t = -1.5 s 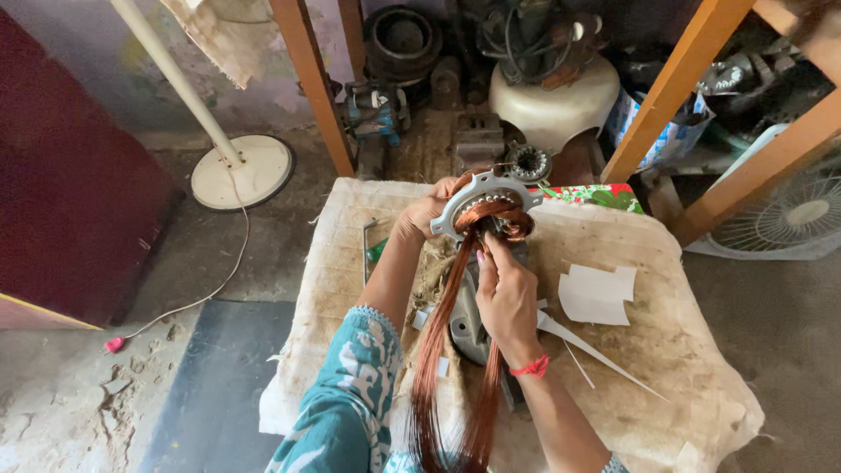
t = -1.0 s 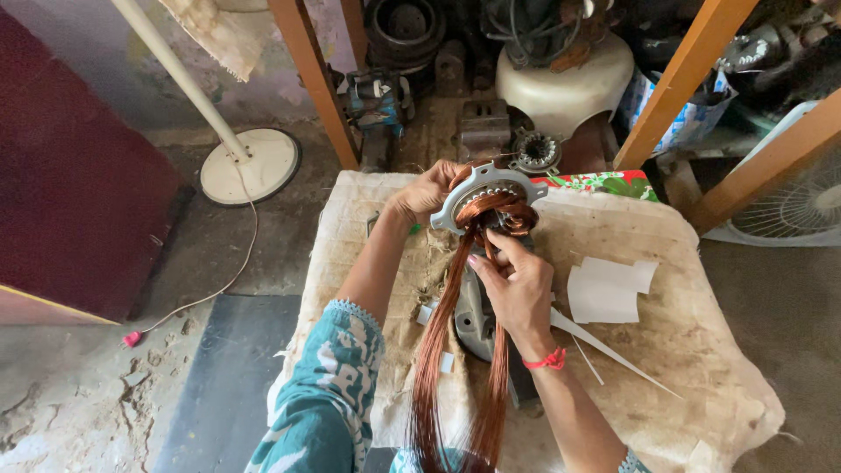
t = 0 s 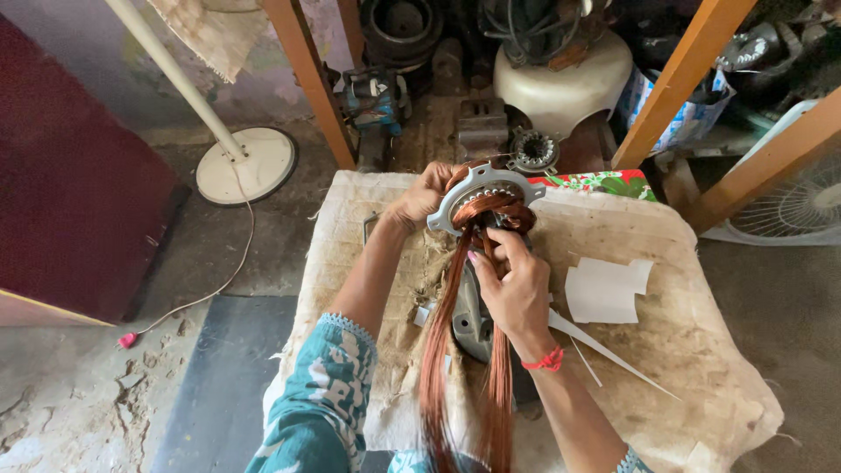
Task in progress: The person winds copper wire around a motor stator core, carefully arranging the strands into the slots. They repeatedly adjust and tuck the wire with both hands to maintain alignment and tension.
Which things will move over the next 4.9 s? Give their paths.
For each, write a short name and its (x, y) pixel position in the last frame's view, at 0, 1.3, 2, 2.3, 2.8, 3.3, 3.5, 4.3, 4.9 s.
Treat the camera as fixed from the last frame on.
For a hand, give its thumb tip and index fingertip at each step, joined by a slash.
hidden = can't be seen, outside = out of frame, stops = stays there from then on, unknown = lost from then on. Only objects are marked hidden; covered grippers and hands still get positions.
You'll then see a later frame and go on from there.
left hand: (458, 210)/(469, 197) (469, 199)/(464, 190) (468, 193)/(461, 184) (471, 197)/(473, 193) (471, 199)/(476, 190) (469, 204)/(471, 194) (466, 196)/(456, 185) (464, 203)/(474, 177) (469, 203)/(476, 178)
right hand: (475, 250)/(490, 230) (489, 244)/(486, 231) (481, 231)/(487, 233) (478, 229)/(488, 238) (479, 225)/(492, 243) (487, 235)/(492, 233) stops

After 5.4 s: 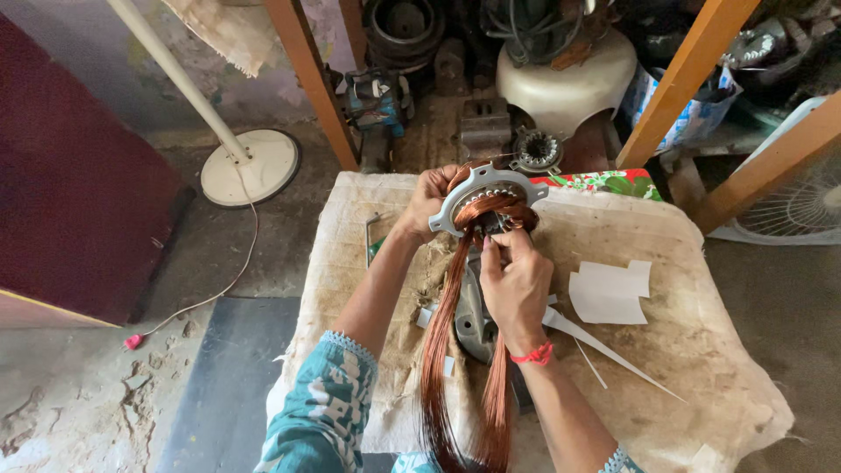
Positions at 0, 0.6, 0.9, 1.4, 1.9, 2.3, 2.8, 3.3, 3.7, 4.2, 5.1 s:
left hand: (476, 200)/(475, 184) (476, 207)/(469, 196) (473, 205)/(467, 195) (474, 202)/(472, 189) (475, 201)/(475, 187) (468, 212)/(479, 188) (479, 195)/(469, 186) (477, 207)/(461, 194) (472, 203)/(479, 188) stops
right hand: (489, 240)/(493, 243) (494, 243)/(490, 225) (492, 257)/(487, 233) (488, 261)/(487, 235) (491, 255)/(489, 236) (488, 241)/(487, 232) (490, 244)/(492, 230) (488, 244)/(487, 235) (475, 253)/(496, 214) (476, 260)/(481, 233) (480, 243)/(478, 237)

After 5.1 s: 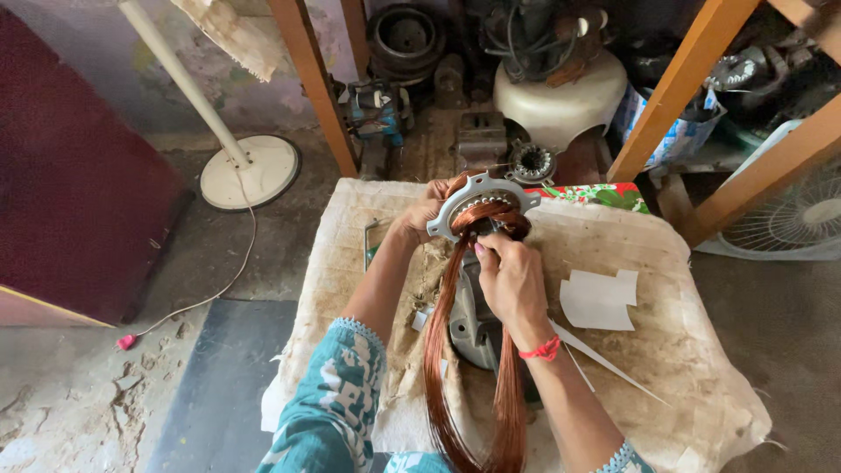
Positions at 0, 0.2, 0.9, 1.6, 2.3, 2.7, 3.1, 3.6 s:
copper wire coil: (438, 326) (440, 327) (442, 320) (445, 317) (446, 317) (445, 318) (444, 311) (458, 316)
left hand: (469, 208)/(478, 188) (470, 206)/(475, 190) (459, 201)/(462, 186) (456, 213)/(462, 202) (462, 195)/(479, 180) (456, 190)/(471, 174) (453, 182)/(474, 165) (453, 183)/(473, 175)
right hand: (480, 244)/(479, 239) (481, 244)/(477, 241) (490, 254)/(482, 237) (491, 254)/(483, 235) (490, 254)/(483, 235) (487, 253)/(483, 235) (488, 255)/(489, 233) (597, 284)/(599, 266)

